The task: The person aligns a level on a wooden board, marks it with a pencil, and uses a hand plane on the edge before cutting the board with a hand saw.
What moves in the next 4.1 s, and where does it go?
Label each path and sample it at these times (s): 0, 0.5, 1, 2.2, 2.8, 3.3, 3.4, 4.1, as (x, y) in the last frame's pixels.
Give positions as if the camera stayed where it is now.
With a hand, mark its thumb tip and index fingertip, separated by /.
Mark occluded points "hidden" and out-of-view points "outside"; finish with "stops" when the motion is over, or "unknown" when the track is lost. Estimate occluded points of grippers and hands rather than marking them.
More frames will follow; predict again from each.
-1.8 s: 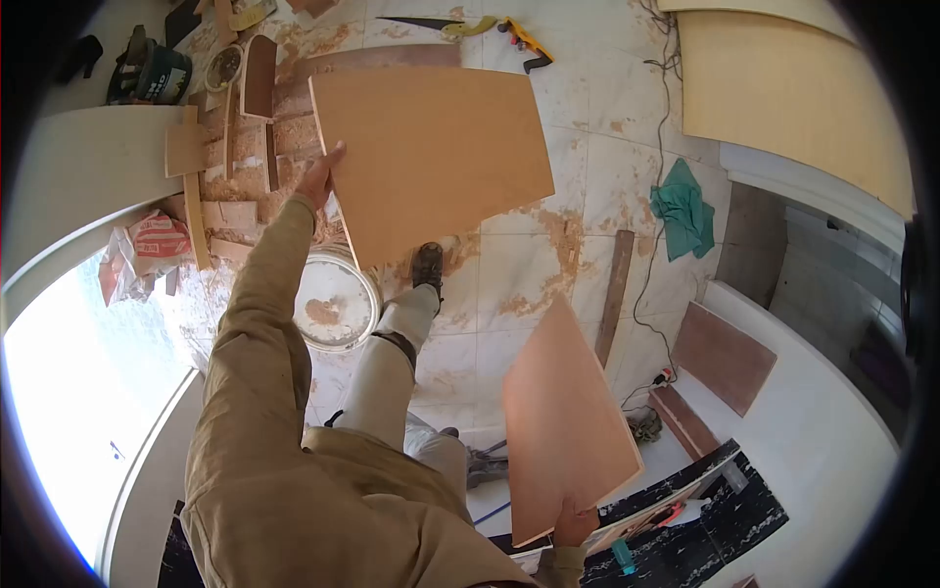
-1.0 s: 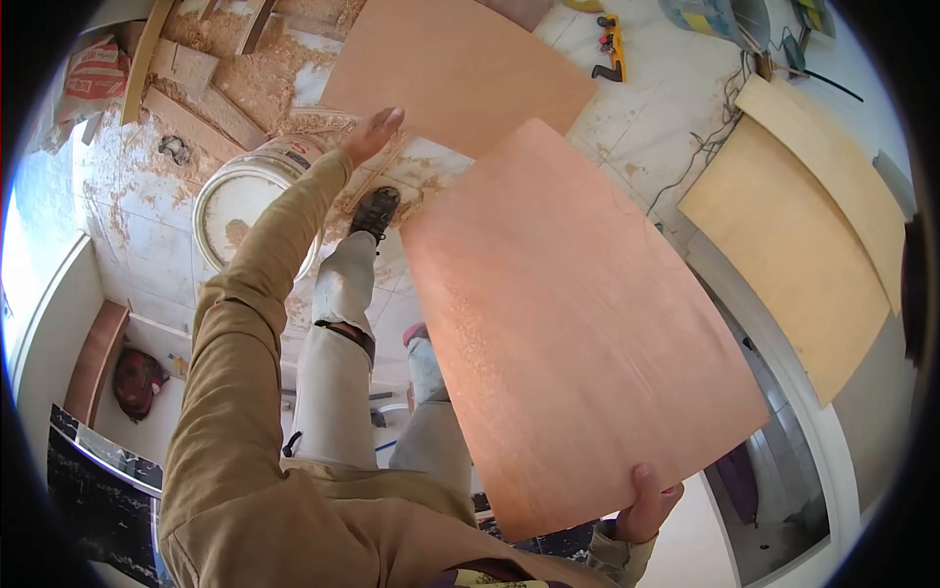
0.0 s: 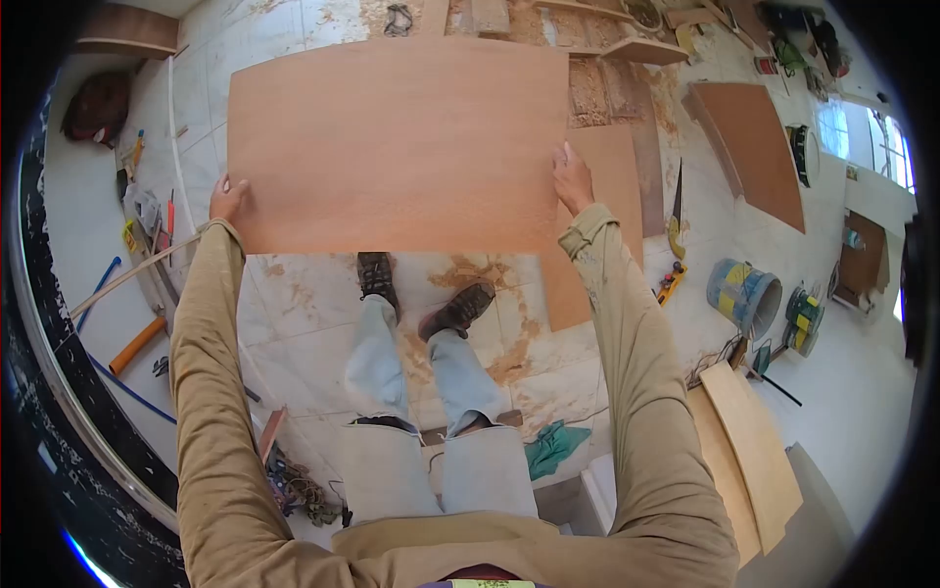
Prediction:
large reddish plywood board: (399, 150) (390, 144) (381, 150) (421, 153) (418, 156) (415, 137) (421, 138) (434, 129)
long metal spirit level: hidden hidden hidden (512, 189) (525, 204) (524, 159) (531, 162) (536, 168)
left hand: (239, 177)/(235, 172) (45, 375)/(34, 369) unknown
right hand: (556, 147)/(560, 150) (553, 167)/(547, 181) (536, 176)/(539, 185) (528, 263)/(537, 250) stops

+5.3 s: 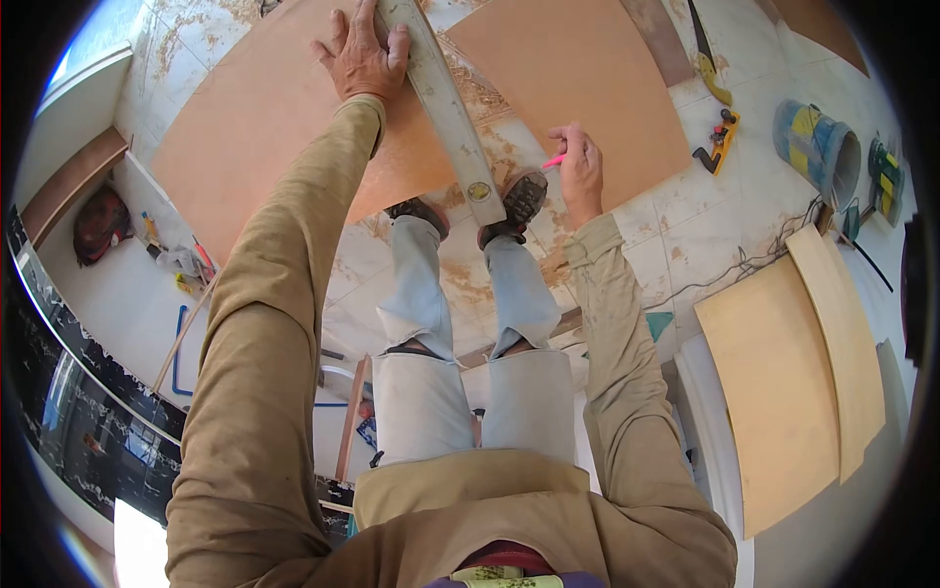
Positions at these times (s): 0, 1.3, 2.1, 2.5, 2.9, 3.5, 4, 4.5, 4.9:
long metal spirit level: (441, 96) (439, 95) (427, 71) (429, 72) (438, 89) (410, 48) (122, 394) (152, 449) hidden
pink pencil: (555, 162) (501, 174) outside (428, 2) (460, 58) (501, 142) (500, 144) (511, 133) (489, 138)
left hand: (406, 27)/outside (406, 29)/outside (408, 28)/outside (406, 28)/outside (407, 28)/outside (451, 108)/(405, 93) (146, 425)/(137, 391) (174, 459)/(170, 467) (150, 427)/(147, 430)
right hand: (572, 120)/(550, 134) (489, 188)/(494, 167) outside outside (498, 146)/(502, 148) (487, 159)/(494, 143) (474, 142)/(482, 146) (487, 134)/(496, 143) (465, 150)/(482, 134)

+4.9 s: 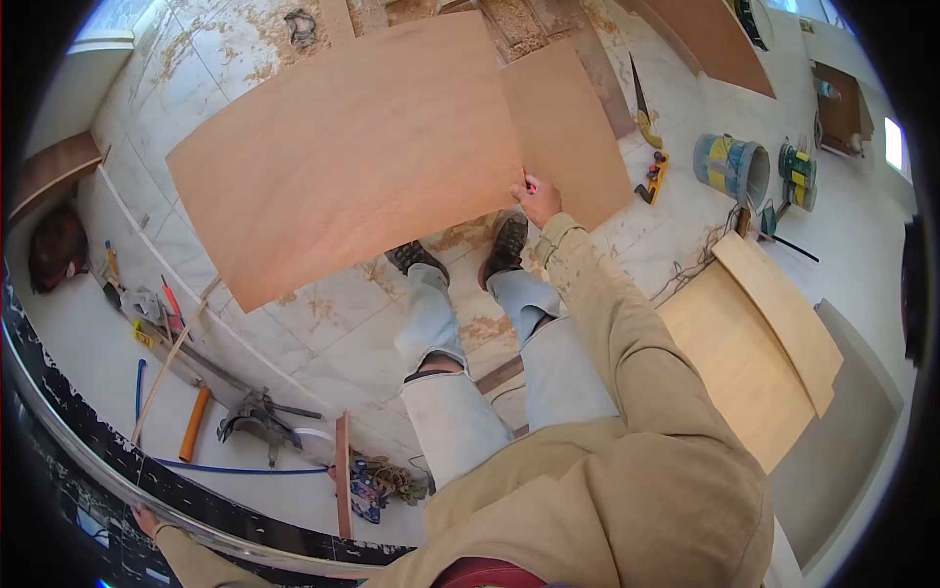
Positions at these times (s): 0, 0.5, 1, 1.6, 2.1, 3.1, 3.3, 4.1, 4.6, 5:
large reddish plywood board: (352, 154) (366, 144) (366, 144) (374, 139) (365, 146) (362, 153) (360, 154) (359, 133) (342, 129) (349, 137)
pink pencil: (527, 181) (575, 411) (608, 433) (734, 293) hidden hidden hidden hidden hidden hidden
yellow hand plane: (654, 178) (654, 178) (654, 178) (654, 178) (654, 178) (654, 178) (654, 178) (659, 179) (665, 182) (688, 189)
left hand: (129, 493)/(125, 498) (527, 488)/(514, 473) (566, 487)/(561, 486) (421, 144)/(408, 122) (421, 146)/(403, 125) (400, 237)/(378, 227) (404, 249)/(386, 229) (399, 204)/(392, 179) (385, 106)/(363, 89) (400, 94)/(379, 80)
right hand: (511, 189)/(518, 178) (609, 422)/(594, 421) (629, 449)/(616, 445) (728, 296)/(739, 291) (742, 390)/(750, 393) (740, 399)/(749, 406) (735, 395)/(739, 394) (643, 172)/(643, 166) (650, 198)/(655, 193) (701, 206)/(698, 207)

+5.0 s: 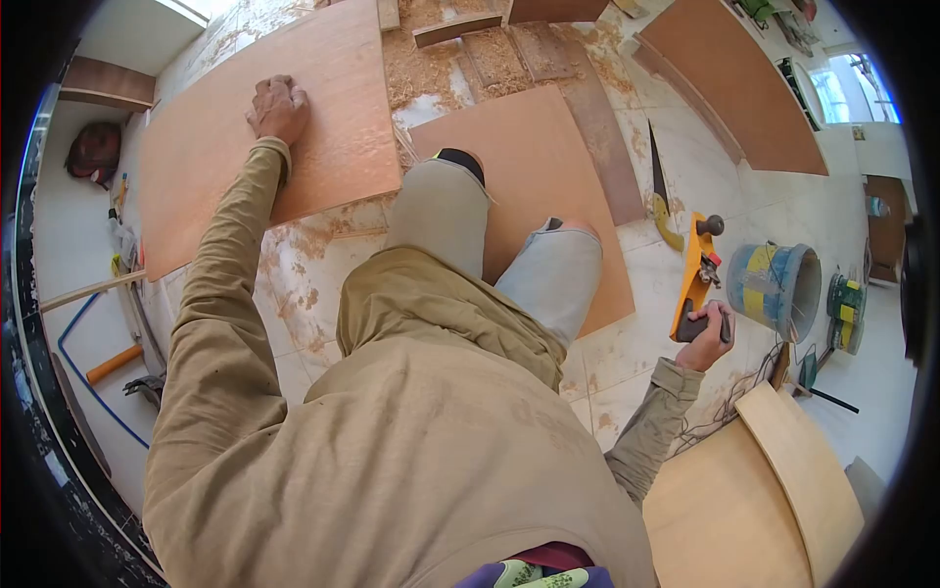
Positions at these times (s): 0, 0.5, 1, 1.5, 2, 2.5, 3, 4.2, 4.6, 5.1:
yellow hand plane: (698, 278) (423, 131) (415, 93) (414, 93) (409, 87) (404, 65) (415, 117) hidden (393, 57) (394, 57)
left hand: (297, 88)/(288, 75) outside outside outside outside outside outside unknown
right hand: (715, 303)/(709, 305) (484, 135)/(469, 157) (458, 90)/(450, 108) (455, 90)/(448, 109) (452, 85)/(444, 105) (449, 62)/(443, 79) (463, 115)/(459, 135) unknown

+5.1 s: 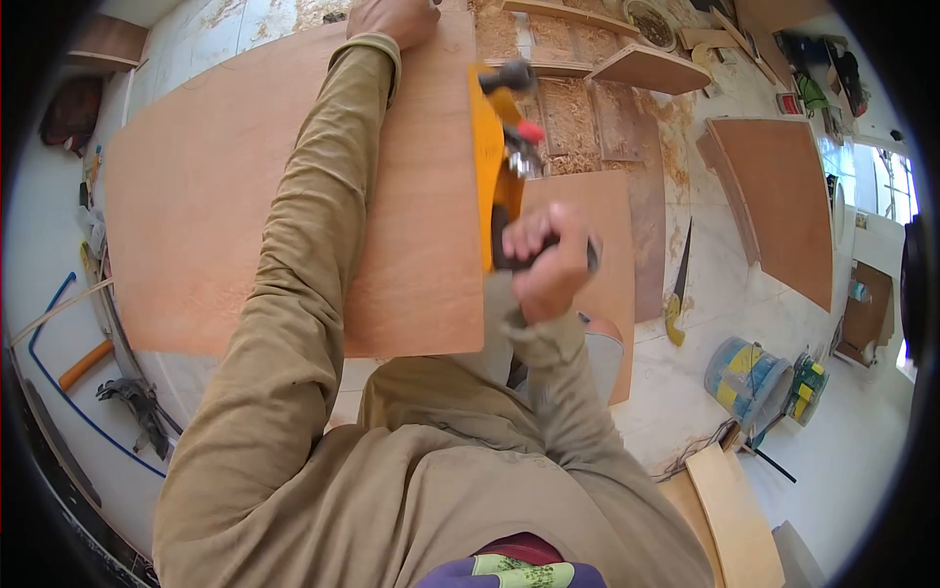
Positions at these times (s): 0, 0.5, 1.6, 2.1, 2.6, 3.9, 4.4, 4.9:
large reddish plywood board: (291, 191) (294, 184) (309, 202) (305, 198) (302, 194) (304, 194) (313, 187) (301, 194)
yellow hand plane: (498, 165) (489, 187) (523, 251) (508, 220) (493, 187) (495, 110) (484, 109) (498, 100)
right hand: (560, 209)/(548, 238) (556, 230)/(545, 257) (597, 288)/(584, 306) unknown

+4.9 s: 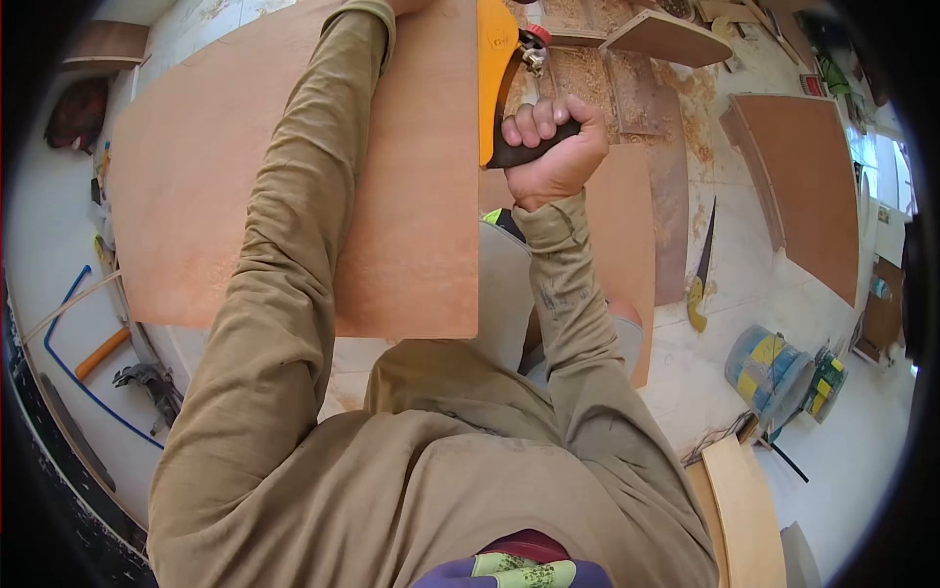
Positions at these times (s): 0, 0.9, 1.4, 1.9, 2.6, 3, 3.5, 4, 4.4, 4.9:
large reddish plywood board: (294, 173) (310, 169) (301, 174) (294, 177) (318, 162) (316, 140) (280, 169) (264, 184) stops
yellow hand plane: (499, 66) (620, 253) (575, 244) (506, 232) (631, 216) (606, 228) stops
hand saw with yellow handle: (701, 270) (701, 270) (701, 270) (701, 270) (701, 270) (701, 270) (722, 276) (666, 222) (456, 67) (439, 38)
left hand: outside (494, 19)/outside unknown
right hand: (577, 97)/(565, 120) (620, 278)/(615, 289) unknown

